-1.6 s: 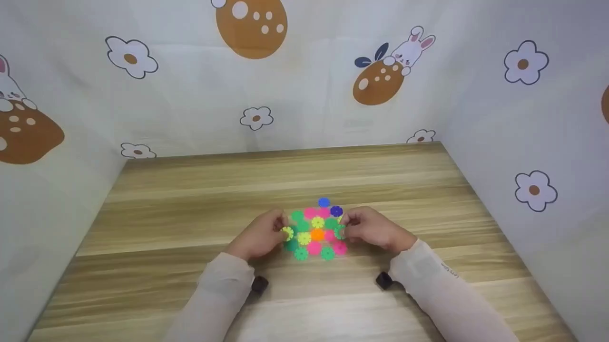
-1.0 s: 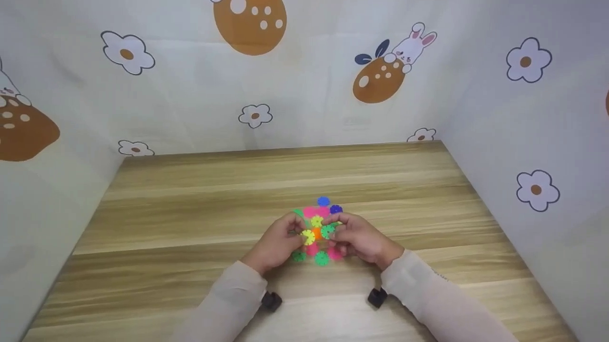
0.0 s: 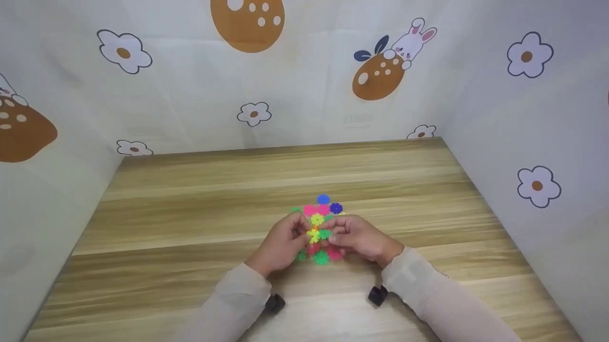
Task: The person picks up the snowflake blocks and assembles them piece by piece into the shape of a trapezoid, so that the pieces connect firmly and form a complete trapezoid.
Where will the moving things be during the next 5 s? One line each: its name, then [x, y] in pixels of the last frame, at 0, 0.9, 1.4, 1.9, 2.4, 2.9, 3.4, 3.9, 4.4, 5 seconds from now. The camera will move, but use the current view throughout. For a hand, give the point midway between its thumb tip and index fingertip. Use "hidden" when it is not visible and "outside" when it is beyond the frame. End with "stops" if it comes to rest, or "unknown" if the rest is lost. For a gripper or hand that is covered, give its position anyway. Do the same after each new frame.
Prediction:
yellow snowflake block: [314, 236] [305, 224] [303, 224] [295, 221] [294, 225] [299, 227] stops
green snowflake block: [324, 234] [312, 224] [311, 224] [305, 223] [304, 225] [309, 226] stops
yellow snowflake block: [340, 218] [340, 218] [344, 219] [344, 222] [335, 223] [323, 223] [321, 223] [321, 223] [320, 225] [319, 227]
left hand: [305, 237] [298, 228] [296, 227] [289, 221] [287, 224] [293, 228] stops
right hand: [319, 238] [336, 211] [340, 221] [342, 226] [334, 224] [322, 224] stops

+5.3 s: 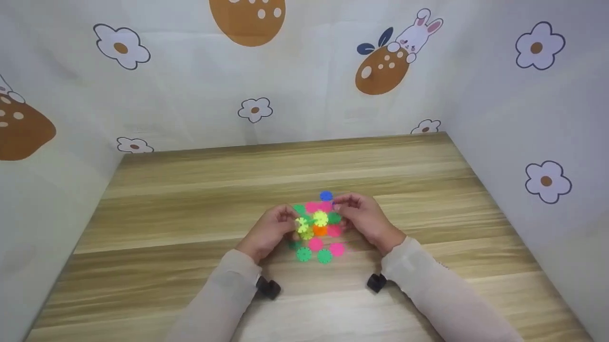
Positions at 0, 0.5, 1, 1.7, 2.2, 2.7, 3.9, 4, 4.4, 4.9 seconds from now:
yellow snowflake block: [302, 224] [301, 224] [301, 224] [301, 224] [301, 225] [302, 225] [300, 223] [298, 223] [293, 227] [287, 232]
green snowflake block: [311, 222] [309, 222] [310, 222] [310, 222] [310, 223] [311, 222] [309, 221] [308, 221] [302, 224] [295, 227]
yellow snowflake block: [321, 219] [319, 220] [320, 219] [319, 220] [320, 220] [320, 220] [319, 219] [317, 219] [309, 224] [305, 222]
dark blue snowflake block: [339, 205] [340, 208] [348, 213] [341, 213] [334, 217] [333, 217] [331, 217] [329, 217] [320, 220] [315, 219]
right hand: [331, 208] [338, 211] [341, 217] [335, 218] [328, 220] [326, 218] [329, 220] [328, 220] [325, 220] [333, 222]

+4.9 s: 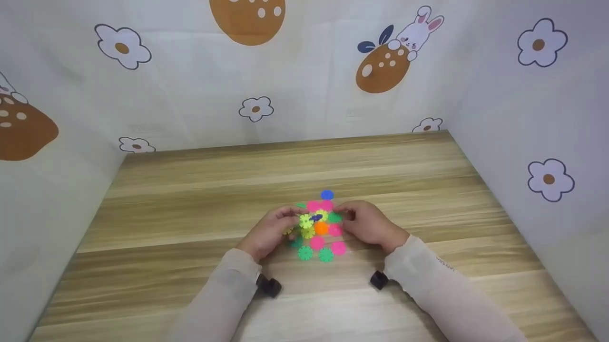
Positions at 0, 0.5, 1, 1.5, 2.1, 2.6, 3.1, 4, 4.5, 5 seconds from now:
yellow snowflake block: [288, 231] [287, 231] [288, 231] [286, 227] [284, 223] [286, 223] [286, 224] [287, 243] stops
green snowflake block: [296, 226] [294, 227] hidden hidden hidden hidden hidden hidden [290, 238] [289, 238]
yellow snowflake block: [305, 220] [304, 221] [304, 221] [306, 222] [306, 223] [306, 224] [306, 225] [304, 226] [297, 231] [297, 230]
dark blue snowflake block: [316, 218] [313, 218] [314, 218] [315, 219] [316, 220] [317, 222] [317, 223] [313, 224] [300, 218] [299, 217]
green snowflake block: [335, 218] [338, 221] [336, 222] [329, 216] [328, 216] [327, 218] [326, 219] [322, 218] [303, 209] [302, 209]
right hand: [334, 221] [336, 224] [336, 223] [327, 216] [329, 217] [327, 220] [327, 221] [324, 218] [329, 237] [332, 234]

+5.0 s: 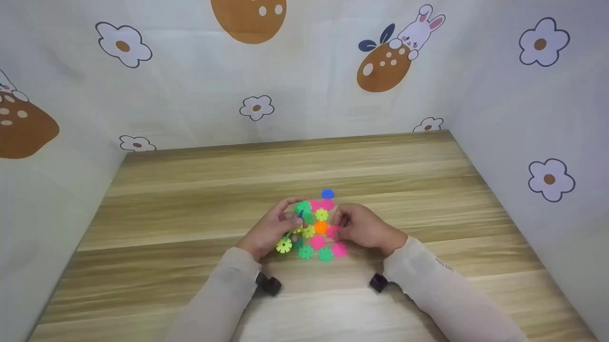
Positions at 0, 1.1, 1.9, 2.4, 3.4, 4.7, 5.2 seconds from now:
green snowflake block: [303, 208] [310, 216] [310, 218] [309, 219] [310, 218] [305, 212] [304, 212]
pink snowflake block: [333, 232] [325, 215] [323, 216] [323, 218] [323, 216] [316, 209] [315, 209]
pink snowflake block: [327, 204] [327, 204] [327, 204] [327, 204] [327, 204] [327, 204] [338, 218]
left hand: [301, 213] [306, 221] [307, 224] [307, 223] [307, 224] [302, 216] [302, 216]
right hand: [332, 233] [327, 217] [324, 219] [324, 220] [324, 219] [330, 214] [336, 219]

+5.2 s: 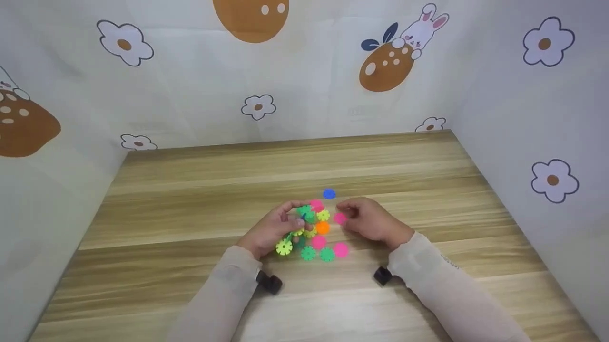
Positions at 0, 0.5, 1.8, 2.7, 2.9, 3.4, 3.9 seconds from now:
pink snowflake block: [340, 218] [338, 226] [332, 216] [329, 211] stops
blue snowflake block: [328, 194] [328, 194] [328, 194] [332, 203] [333, 204] [335, 216] [341, 226]

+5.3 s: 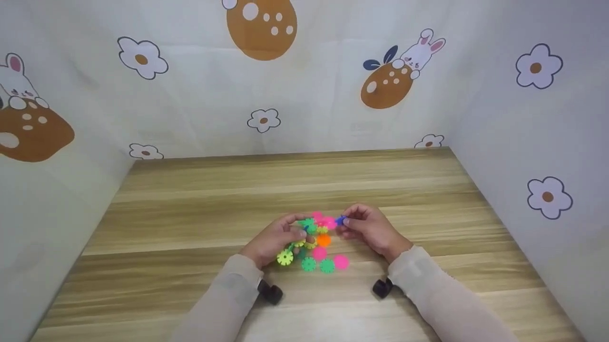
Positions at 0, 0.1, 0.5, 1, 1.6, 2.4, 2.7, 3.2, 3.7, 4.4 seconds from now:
pink snowflake block: [341, 262] [341, 262] [341, 262] [341, 262] [341, 262] [341, 262] [340, 261] [343, 256] [347, 220] [348, 216]
right hand: [339, 223] [339, 223] [339, 223] [339, 223] [339, 226] [341, 231] [336, 263] [339, 260] [343, 221] [346, 217]

